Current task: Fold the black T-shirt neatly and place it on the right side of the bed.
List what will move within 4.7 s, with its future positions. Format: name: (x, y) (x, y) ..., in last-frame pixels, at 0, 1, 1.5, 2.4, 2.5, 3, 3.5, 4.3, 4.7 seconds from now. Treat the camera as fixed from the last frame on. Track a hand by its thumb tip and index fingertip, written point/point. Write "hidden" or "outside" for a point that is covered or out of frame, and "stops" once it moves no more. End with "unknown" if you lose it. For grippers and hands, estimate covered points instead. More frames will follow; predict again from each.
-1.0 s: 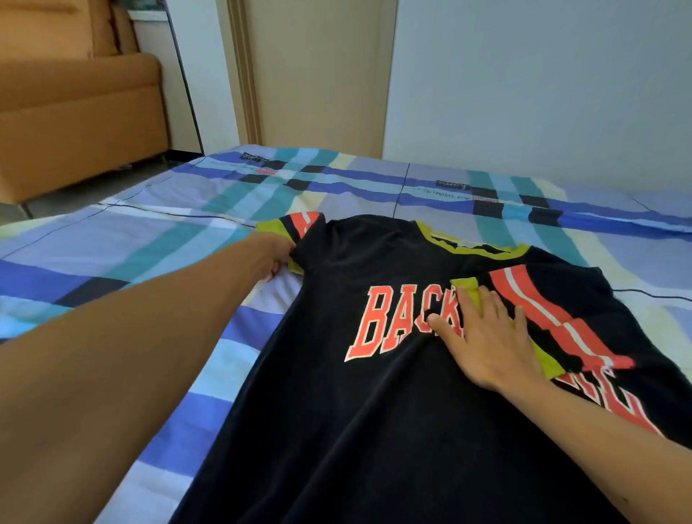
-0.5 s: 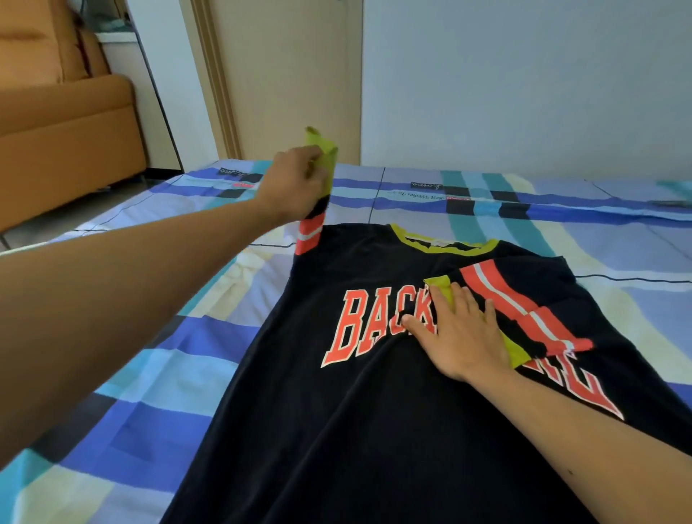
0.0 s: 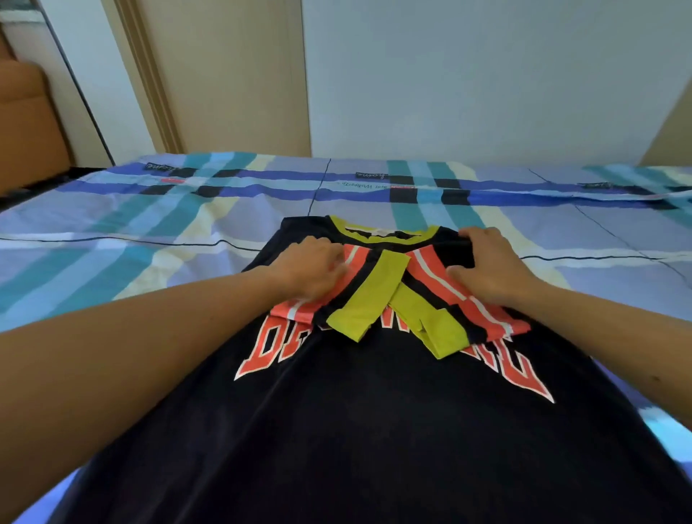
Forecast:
black T-shirt: (378, 367) (391, 365) outside hidden hidden hidden outside hidden outside
left hand: (348, 260)/(336, 271) (317, 154)/(306, 142) outside unknown
right hand: (446, 270)/(459, 238) (493, 160)/(502, 144) outside unknown

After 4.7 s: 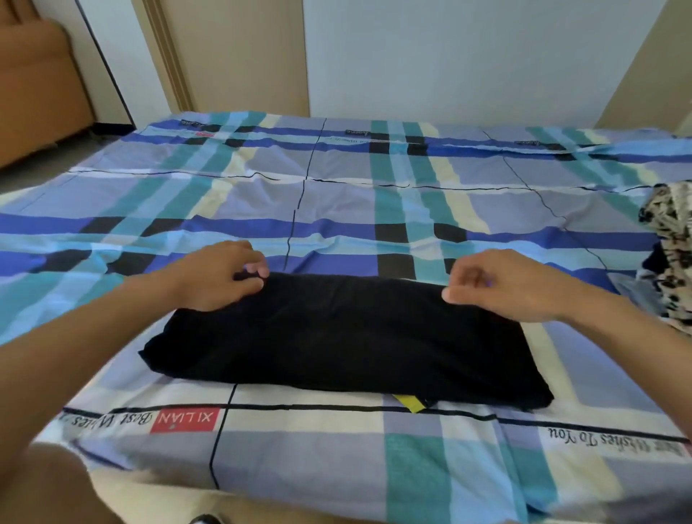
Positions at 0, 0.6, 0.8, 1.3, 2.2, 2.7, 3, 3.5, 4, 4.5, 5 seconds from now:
black T-shirt: (351, 335) (353, 336) (346, 336) (342, 328) (266, 332) (279, 332) (274, 326) (359, 282) outside outside outside
left hand: (264, 280)/(264, 280) (332, 282)/(329, 258) (392, 353)/(383, 302) (378, 254)/(382, 270) (281, 278)/(292, 250) (257, 310)/(225, 267) (237, 318)/(214, 271) (324, 274)/(327, 234) outside outside outside
right hand: (441, 292)/(456, 297) (463, 307)/(482, 313) (482, 330)/(482, 325) (433, 278)/(437, 246) (269, 315)/(280, 278) (309, 328)/(326, 288) (313, 341)/(320, 301) (417, 275)/(418, 228) outside outside outside

